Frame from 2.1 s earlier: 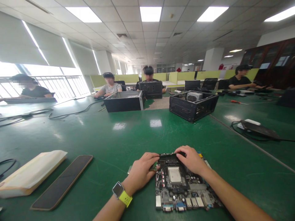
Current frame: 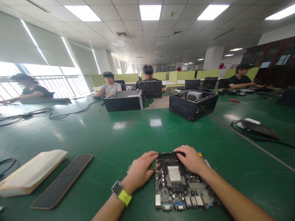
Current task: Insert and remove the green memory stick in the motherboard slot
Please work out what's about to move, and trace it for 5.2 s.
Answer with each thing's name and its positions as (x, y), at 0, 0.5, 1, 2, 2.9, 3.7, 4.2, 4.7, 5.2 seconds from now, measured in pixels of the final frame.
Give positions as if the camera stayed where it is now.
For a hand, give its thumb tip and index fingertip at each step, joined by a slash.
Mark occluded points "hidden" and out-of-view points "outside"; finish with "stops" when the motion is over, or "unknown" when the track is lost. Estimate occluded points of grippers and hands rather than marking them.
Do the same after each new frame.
black motherboard: (184, 183) (184, 182) (184, 183) (204, 152) (183, 184) stops
green memory stick: (169, 153) (169, 153) (167, 154) (167, 154) (168, 155) (189, 147) (174, 162) (176, 171) (179, 167)
green memory stick: (153, 167) (152, 167) (149, 161) (148, 162) (152, 168) (145, 161) (139, 156) (163, 168) (165, 161)
left hand: (157, 165)/(161, 158) (157, 166)/(161, 157) (154, 160)/(157, 154) (153, 160)/(155, 156) (157, 168)/(160, 161) (152, 157)/(153, 151) (171, 179)/(170, 167) outside/(191, 219) (169, 173)/(167, 156)
right hand: (179, 153)/(173, 153) (180, 154)/(174, 153) (168, 166)/(168, 165) (180, 165)/(182, 167) (176, 155)/(173, 154) (196, 135)/(198, 140) (169, 162)/(172, 167) (170, 178)/(180, 185) (175, 157)/(180, 162)

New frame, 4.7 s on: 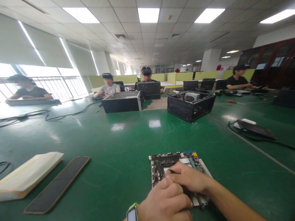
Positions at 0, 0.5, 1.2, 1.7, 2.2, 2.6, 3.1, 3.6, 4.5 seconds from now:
black motherboard: (180, 178) (180, 178) (180, 178) (180, 184) stops
green memory stick: (173, 172) (175, 167) (184, 149) (185, 148) (184, 148) (183, 150) (183, 150) (183, 150) (195, 141)
green memory stick: (160, 169) (163, 162) (165, 155) (167, 154) (167, 154) (167, 156) (166, 156) (167, 156) (164, 155)
left hand: outside/(187, 220) (166, 174)/(164, 157) (153, 157)/(154, 158) (154, 158)/(157, 156) (155, 157)/(158, 156) (155, 158)/(158, 157) (155, 158)/(158, 157) (155, 158)/(157, 157) (157, 158)/(156, 150)
right hand: (166, 179)/(177, 186) (172, 158)/(177, 162) (179, 152)/(181, 155) (182, 149)/(181, 152) (180, 150)/(181, 152) (180, 151)/(181, 152) (180, 151)/(181, 153) (179, 151)/(179, 150) (187, 139)/(180, 142)

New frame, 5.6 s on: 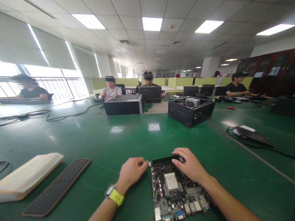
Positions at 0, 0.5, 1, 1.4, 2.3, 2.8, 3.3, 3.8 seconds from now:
black motherboard: (182, 189) (182, 188) (184, 186) (204, 147) (180, 185) (179, 190) stops
green memory stick: hidden (148, 180) (147, 177) (147, 174) (149, 182) stops
left hand: (146, 161)/(143, 168) (150, 169)/(153, 164) (148, 166)/(151, 162) (146, 161)/(149, 159) (153, 170)/(154, 153) (153, 164)/(156, 166) (152, 165)/(153, 167) (151, 164)/(152, 166)
right hand: (175, 160)/(173, 154) (169, 175)/(167, 173) (152, 218)/(158, 211) (184, 153)/(184, 155) (176, 157)/(174, 157) (174, 159)/(169, 157) (175, 159)/(171, 157) (176, 158)/(172, 157)

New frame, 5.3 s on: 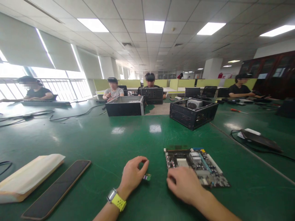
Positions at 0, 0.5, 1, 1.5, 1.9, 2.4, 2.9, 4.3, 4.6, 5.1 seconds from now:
black motherboard: (194, 168) (193, 172) (181, 192) (182, 192) (181, 192) (184, 191) (195, 175) (215, 164) (178, 196) (179, 200)
green memory stick: (147, 177) (149, 181) (149, 186) (150, 186) (150, 187) (145, 174) (144, 175) (147, 177) (149, 186) (147, 186)
green memory stick: (177, 148) (177, 148) (166, 160) (167, 161) (166, 161) (167, 161) (167, 161) (167, 161) (167, 161) (163, 166)
left hand: (148, 161)/(149, 163) (151, 165)/(152, 161) (153, 170)/(154, 162) (154, 171)/(157, 161) (154, 172)/(157, 162) (145, 160)/(146, 160) (145, 160)/(146, 161) (148, 162)/(149, 161) (155, 172)/(154, 158) (150, 173)/(152, 168)
right hand: (171, 179)/(173, 182) (172, 196)/(169, 191) (179, 161)/(176, 156) (181, 159)/(177, 160) (179, 160)/(177, 160) outside/(151, 206) (167, 181)/(166, 180) (187, 161)/(193, 170) (169, 207)/(161, 196) (176, 167)/(174, 159)

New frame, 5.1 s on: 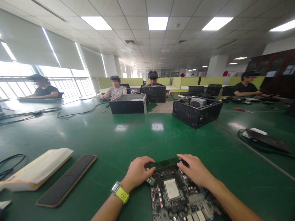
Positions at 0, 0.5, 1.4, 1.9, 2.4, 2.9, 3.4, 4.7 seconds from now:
black motherboard: (182, 196) (181, 195) (181, 195) (181, 195) (181, 195) (181, 195) (181, 195) (186, 190)
green memory stick: (150, 181) (152, 179) (151, 179) (151, 179) (151, 179) (151, 179) (151, 180) (147, 168)
green memory stick: (166, 163) (167, 163) (167, 163) (167, 163) (167, 163) (167, 163) (167, 162) (192, 134)
left hand: (154, 169)/(156, 164) (154, 165)/(156, 164) (153, 162)/(157, 163) (152, 162)/(157, 162) (153, 163)/(156, 162) (154, 163)/(156, 161) (154, 165)/(156, 161) (148, 153)/(146, 164)
right hand: (180, 164)/(177, 156) (180, 163)/(178, 164) (180, 162)/(179, 165) (180, 162)/(178, 164) (181, 163)/(178, 164) (181, 164)/(178, 162) (180, 165)/(178, 161) outside/(160, 217)

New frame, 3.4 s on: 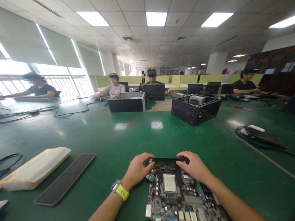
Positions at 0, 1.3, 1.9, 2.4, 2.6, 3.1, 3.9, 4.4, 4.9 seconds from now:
black motherboard: (180, 192) (185, 186) (202, 138) (203, 145) (191, 177) (183, 190) stops
green memory stick: (149, 177) (146, 166) (146, 168) (148, 169) (150, 178) (151, 185) (152, 180) stops
green memory stick: (165, 160) (190, 131) (190, 131) (190, 131) (190, 131) (167, 160) stops
left hand: (153, 162)/(155, 159) (147, 151)/(145, 161) (149, 153)/(145, 162) (150, 155)/(148, 160) (156, 164)/(154, 151) (158, 174)/(158, 156) (155, 162)/(158, 162) stops
right hand: (178, 162)/(176, 158) (153, 217)/(159, 213) (201, 151)/(199, 152) (189, 159)/(192, 161) (176, 200)/(168, 188) (180, 160)/(177, 155) (181, 160)/(177, 159) stops

